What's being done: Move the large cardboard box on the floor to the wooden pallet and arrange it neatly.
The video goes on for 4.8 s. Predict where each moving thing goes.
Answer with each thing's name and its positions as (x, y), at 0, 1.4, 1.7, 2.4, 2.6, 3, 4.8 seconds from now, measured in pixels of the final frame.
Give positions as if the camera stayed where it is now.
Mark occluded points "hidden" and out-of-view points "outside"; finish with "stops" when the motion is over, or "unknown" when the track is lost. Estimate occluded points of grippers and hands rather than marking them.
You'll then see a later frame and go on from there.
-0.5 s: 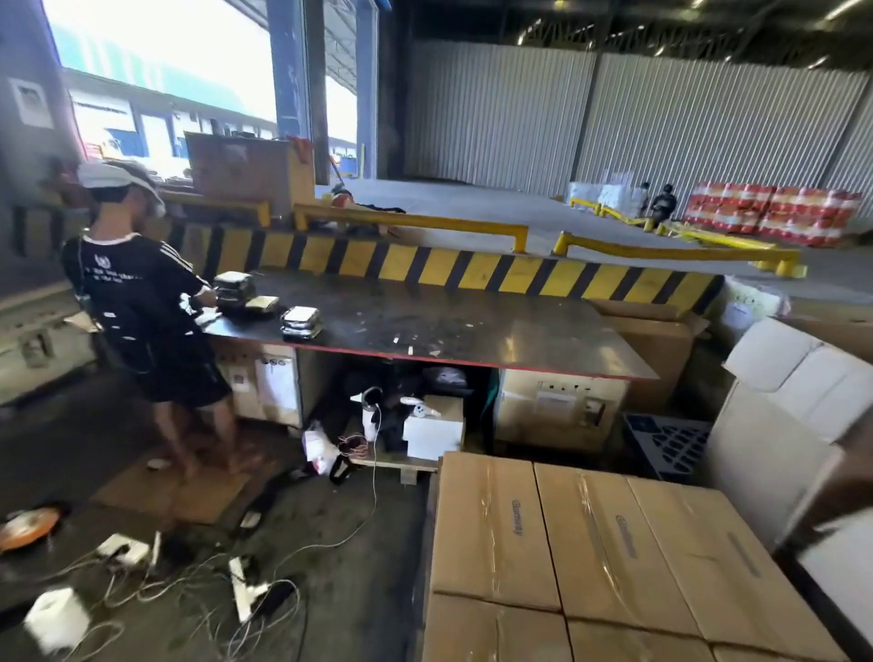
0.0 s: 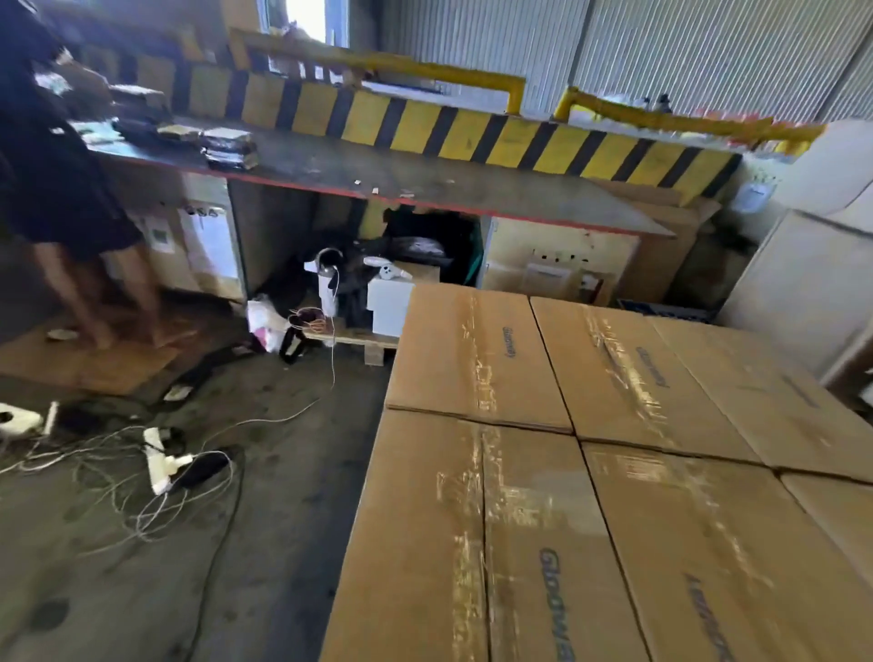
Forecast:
KB-2040 green tea cardboard box: (484, 553) (484, 553) (490, 586) outside (505, 644) (495, 558) (500, 567)
KB-2041 cardboard box with diamond label: hidden outside outside outside outside (456, 647) (459, 648)

